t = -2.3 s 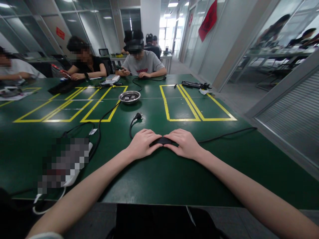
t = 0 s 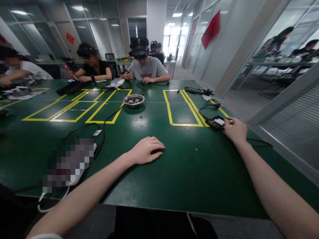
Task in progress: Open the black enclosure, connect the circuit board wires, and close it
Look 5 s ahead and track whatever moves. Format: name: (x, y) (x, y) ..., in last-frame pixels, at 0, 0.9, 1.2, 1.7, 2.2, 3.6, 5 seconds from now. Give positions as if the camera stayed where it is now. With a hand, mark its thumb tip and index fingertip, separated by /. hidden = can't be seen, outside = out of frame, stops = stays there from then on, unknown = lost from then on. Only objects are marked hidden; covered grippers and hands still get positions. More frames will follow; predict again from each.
black enclosure lid: (218, 121) (216, 120) (215, 119) (219, 120) hidden (163, 135) (163, 135)
black enclosure base: (216, 125) (213, 124) (212, 123) (215, 125) hidden (166, 155) (166, 155)
green circuit board with black power cord: (215, 123) (214, 122) (213, 121) (220, 121) hidden (169, 147) (162, 143)
left hand: (162, 153)/(165, 150) (162, 153)/(164, 151) (162, 153)/(164, 151) (161, 153)/(164, 152) (162, 153)/(164, 152) (159, 157)/(164, 143) (158, 146)/(161, 140)

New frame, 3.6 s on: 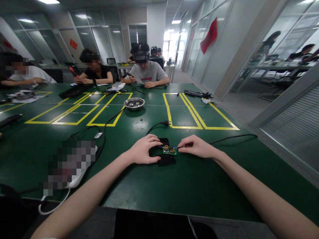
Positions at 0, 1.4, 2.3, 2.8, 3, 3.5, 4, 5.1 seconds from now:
black enclosure base: (166, 160) (166, 160) (164, 152) (163, 151) stops
green circuit board with black power cord: (169, 150) (162, 146) stops
left hand: (160, 159)/(164, 146) (158, 148)/(161, 143) (156, 151)/(156, 151) (155, 148)/(155, 151) (154, 148)/(153, 152) (153, 149)/(154, 149) (154, 140)/(154, 139) (154, 142)/(154, 143)
right hand: (177, 151)/(177, 153) (167, 144)/(165, 144) (173, 148)/(170, 149) (173, 148)/(170, 149) (173, 150)/(169, 151) (171, 149)/(168, 150) (169, 140)/(167, 140) (171, 143)/(173, 143)

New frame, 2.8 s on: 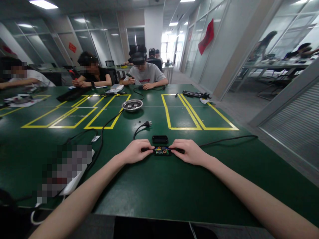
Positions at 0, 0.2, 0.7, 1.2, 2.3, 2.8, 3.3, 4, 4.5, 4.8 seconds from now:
black enclosure lid: (160, 139) (160, 139) (160, 139) (160, 140) (161, 143) (161, 147) (162, 147) (162, 150) (162, 149) (166, 149)
left hand: (153, 151)/(154, 153) (153, 150)/(152, 155) (152, 152)/(153, 151) (152, 142)/(152, 142) (152, 144)/(152, 145) (156, 149)/(153, 146) (158, 151)/(157, 147) (161, 157)/(158, 151) (161, 155)/(160, 149) (162, 160)/(166, 142)
right hand: (172, 151)/(169, 152) (172, 152)/(168, 153) (170, 151)/(167, 152) (168, 142)/(166, 141) (170, 145)/(172, 145) (170, 150)/(168, 150) (165, 152)/(163, 147) (165, 156)/(167, 152) (165, 152)/(161, 148) (164, 148)/(165, 145)

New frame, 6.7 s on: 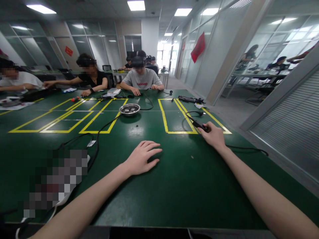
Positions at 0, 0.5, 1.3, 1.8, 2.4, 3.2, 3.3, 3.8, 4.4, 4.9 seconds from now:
black enclosure lid: (198, 125) (210, 127) (213, 124) (212, 124) (206, 127) (158, 152) (157, 151) (154, 147) stops
black enclosure base: (198, 127) (209, 130) (211, 129) (211, 129) (201, 132) (164, 172) stops
green circuit board with black power cord: hidden hidden (211, 126) (213, 126) (208, 130) (165, 156) (165, 155) (160, 159) (158, 155) (156, 152)
left hand: (158, 160)/(163, 152) (158, 161)/(162, 154) (157, 162)/(164, 150) (158, 162)/(163, 154) (158, 163)/(164, 156) (159, 171)/(162, 152) (159, 170)/(161, 152) (158, 168)/(159, 151) (155, 159)/(153, 153) (146, 157)/(146, 156)
right hand: (198, 127)/(204, 128) (207, 129)/(211, 129) (209, 127)/(212, 126) (208, 127)/(211, 126) (202, 132)/(205, 128) (172, 158)/(166, 151) (174, 154)/(173, 152) (168, 158)/(172, 161) (167, 154)/(170, 157) (167, 152)/(166, 153)

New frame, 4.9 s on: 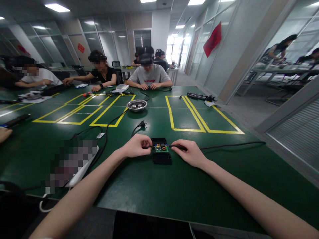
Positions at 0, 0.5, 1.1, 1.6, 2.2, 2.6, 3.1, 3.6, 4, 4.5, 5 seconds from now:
black enclosure lid: (159, 141) (159, 141) (159, 141) (159, 141) (160, 140) (160, 140) (162, 146) (162, 146) stops
black enclosure base: (162, 159) (162, 159) (161, 157) (161, 151) (161, 151) (161, 151) (161, 151) (162, 151) stops
green circuit board with black power cord: (161, 148) (162, 157) (161, 154) (161, 148) (160, 148) (160, 148) hidden hidden hidden hidden hidden
left hand: (151, 152)/(150, 151) (150, 160)/(151, 158) (152, 157)/(152, 156) (150, 148)/(150, 151) (152, 141)/(152, 142) (153, 142)/(152, 142) (153, 140)/(153, 144) (158, 147)/(157, 146) (161, 156)/(155, 150) (167, 158)/(162, 152) (164, 158)/(164, 145)
right hand: (172, 148)/(171, 149) (172, 157)/(171, 158) (172, 153)/(170, 155) (171, 149)/(170, 150) (170, 142)/(166, 142) (171, 142)/(166, 142) (171, 144)/(169, 146) (167, 149)/(167, 147) (168, 157)/(166, 148) (167, 155)/(162, 151) (167, 151)/(164, 147)

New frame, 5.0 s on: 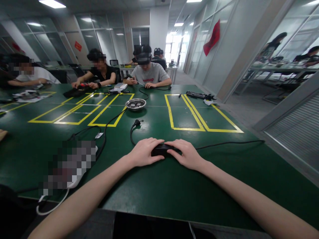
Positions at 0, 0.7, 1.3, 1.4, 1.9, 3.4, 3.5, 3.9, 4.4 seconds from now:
black enclosure lid: (163, 147) (163, 148) (167, 153) (167, 154) (185, 125) (223, 125) (223, 125) (223, 123) (219, 124)
black enclosure base: (163, 152) (163, 152) (167, 157) (167, 158) (184, 128) (221, 129) (220, 130) (219, 127) (213, 127)
left hand: (164, 157)/(164, 144) (165, 155)/(164, 145) (164, 158)/(163, 152) (165, 159)/(164, 153) (163, 154)/(169, 145) (163, 157)/(165, 156) stops
right hand: (167, 151)/(164, 146) (167, 153)/(164, 149) (167, 159)/(167, 153) (168, 161)/(169, 155) (187, 125)/(192, 129) (228, 121)/(225, 123) (227, 122)/(226, 123) (216, 127)/(220, 125) (214, 128)/(218, 126)

